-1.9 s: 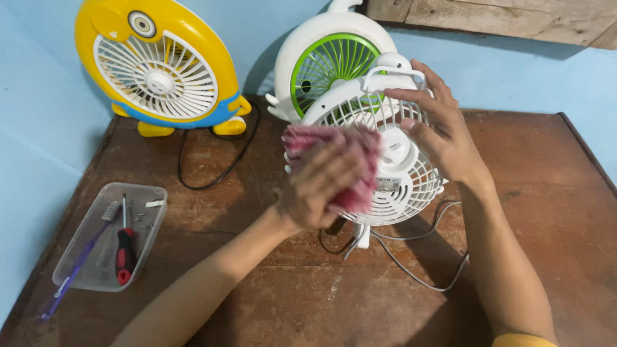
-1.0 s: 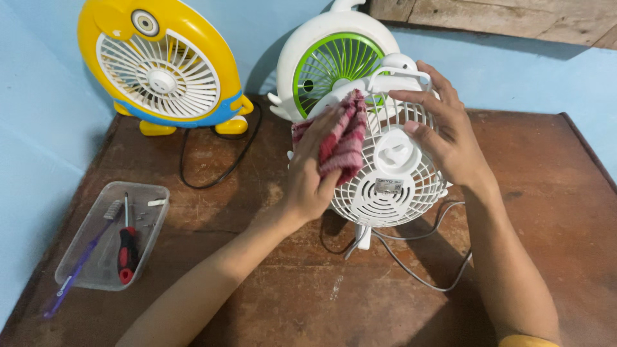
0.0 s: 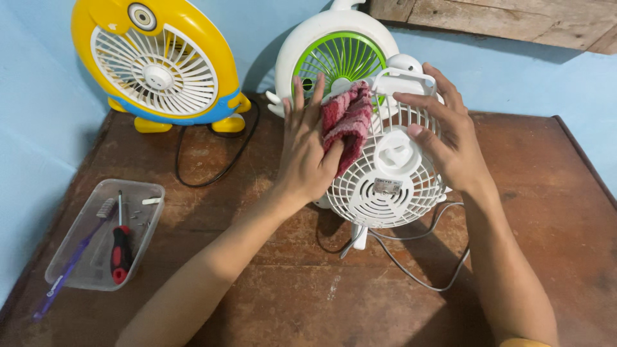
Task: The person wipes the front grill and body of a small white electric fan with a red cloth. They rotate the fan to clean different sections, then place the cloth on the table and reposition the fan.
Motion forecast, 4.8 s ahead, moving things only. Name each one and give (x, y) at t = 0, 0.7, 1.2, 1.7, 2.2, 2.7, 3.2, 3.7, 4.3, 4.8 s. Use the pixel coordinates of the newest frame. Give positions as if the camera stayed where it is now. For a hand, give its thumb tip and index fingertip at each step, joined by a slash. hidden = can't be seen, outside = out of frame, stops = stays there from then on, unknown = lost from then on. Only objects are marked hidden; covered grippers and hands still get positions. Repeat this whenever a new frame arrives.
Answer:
red and pink striped cloth: (345, 123) (343, 190) (353, 185) (336, 137) (342, 198) (339, 151) (346, 174) (349, 136) (327, 126) (349, 115)
left hand: (340, 134)/(341, 93) (364, 228)/(362, 182) (361, 213)/(375, 189) (333, 156)/(332, 112) (363, 224)/(353, 183) (342, 189)/(344, 136) (352, 202)/(356, 157) (338, 151)/(339, 103) (321, 134)/(318, 96) (344, 127)/(357, 86)
right hand: (409, 133)/(401, 99) (410, 131)/(402, 98) (408, 131)/(401, 100) (409, 130)/(402, 98) (412, 129)/(401, 97) (411, 126)/(402, 96) (410, 130)/(402, 99) (410, 133)/(402, 100) (411, 148)/(401, 111) (412, 153)/(401, 113)

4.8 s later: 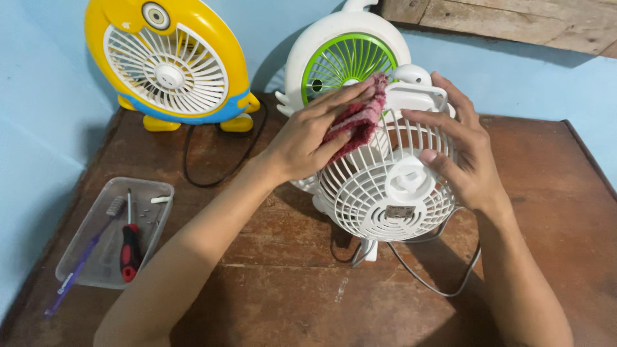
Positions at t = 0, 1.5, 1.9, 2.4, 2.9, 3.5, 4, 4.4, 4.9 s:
red and pink striped cloth: (359, 118) (323, 151) (306, 173) (360, 124) (326, 148) (325, 143) (357, 124) (311, 162) (295, 177)
left hand: (353, 129)/(367, 88) (314, 172)/(321, 134) (306, 196)/(305, 161) (359, 141)/(371, 90) (327, 170)/(333, 122) (324, 158)/(326, 112) (357, 147)/(366, 94) (311, 180)/(312, 138) (298, 194)/(291, 156)

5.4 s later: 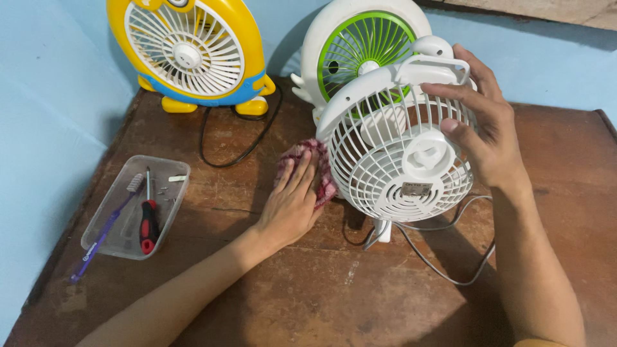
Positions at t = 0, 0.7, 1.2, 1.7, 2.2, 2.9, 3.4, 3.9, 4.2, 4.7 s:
red and pink striped cloth: (308, 172) (335, 114) (387, 82) (347, 105) (314, 157) (313, 137) (316, 146) (316, 129) (346, 95) (404, 79)
left hand: (326, 205)/(315, 166) (337, 117)/(327, 82) (411, 94)/(413, 33) (350, 134)/(362, 88) (322, 182)/(320, 149) (313, 128)/(317, 121) (320, 154)/(315, 130) (320, 123)/(321, 111) (346, 105)/(347, 69) (403, 109)/(413, 33)
right hand: (441, 127)/(431, 92) (446, 129)/(434, 93) (447, 129)/(437, 92) (443, 128)/(435, 94) (444, 128)/(436, 96) (443, 126)/(434, 95) (445, 127)/(436, 96) (446, 129)/(437, 98) (445, 131)/(435, 100) (449, 129)/(465, 66)

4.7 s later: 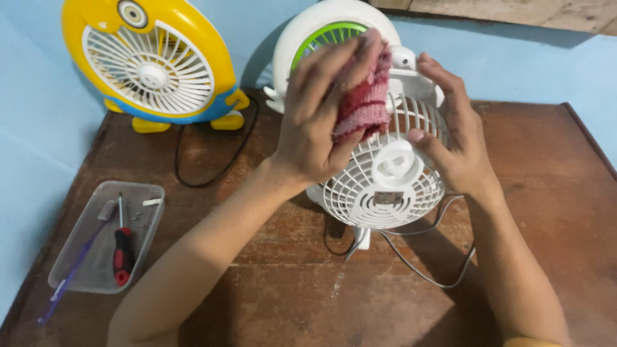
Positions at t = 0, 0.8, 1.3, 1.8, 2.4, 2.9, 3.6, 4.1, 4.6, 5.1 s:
red and pink striped cloth: (364, 92) (434, 118) (444, 135) (433, 136) (439, 171) (455, 112) (428, 168) (458, 103) (391, 202) (420, 183)
left hand: (367, 120)/(368, 47) (440, 148)/(447, 80) (421, 105)/(414, 93) (408, 149)/(401, 73) (409, 154)/(414, 86) (406, 150)/(413, 91) (398, 132)/(414, 92) (404, 134)/(410, 86) stops
right hand: (416, 136)/(426, 74) (479, 103)/(463, 91) (490, 125)/(488, 115) (426, 187)/(462, 105) (440, 201)/(445, 172) (450, 141)/(436, 138) (413, 195)/(410, 163) (455, 132)/(441, 122) (366, 231)/(365, 201) (405, 183)/(407, 175)

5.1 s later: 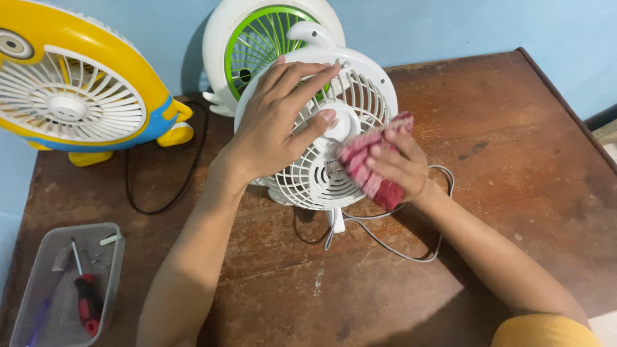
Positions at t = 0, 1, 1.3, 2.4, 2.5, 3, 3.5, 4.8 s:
red and pink striped cloth: (374, 162) (351, 171) (378, 170) (351, 197) (359, 193) (398, 150) (411, 96) (366, 181)
right hand: (361, 164)/(359, 156) (333, 211)/(330, 177) (361, 148)/(370, 141) (345, 209)/(334, 207) (356, 214)/(345, 205) (386, 148)/(394, 124) (410, 121)/(403, 110) (343, 213)/(344, 186)

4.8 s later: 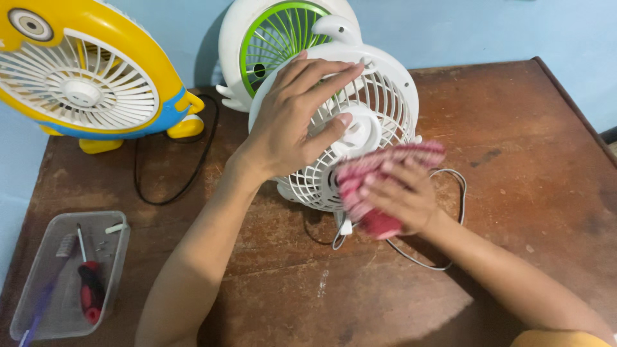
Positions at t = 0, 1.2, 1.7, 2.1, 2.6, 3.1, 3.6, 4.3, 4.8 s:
red and pink striped cloth: (381, 185) (406, 154) (407, 150) (429, 98) (381, 178) (401, 152) (433, 131) (442, 102) (369, 185)
right hand: (355, 216)/(359, 189) (411, 187)/(419, 136) (365, 164)/(398, 124) (428, 123)/(419, 119) (349, 216)/(355, 182) (384, 154)/(394, 138) (423, 151)/(418, 137) (430, 124)/(419, 115) (344, 223)/(352, 183)

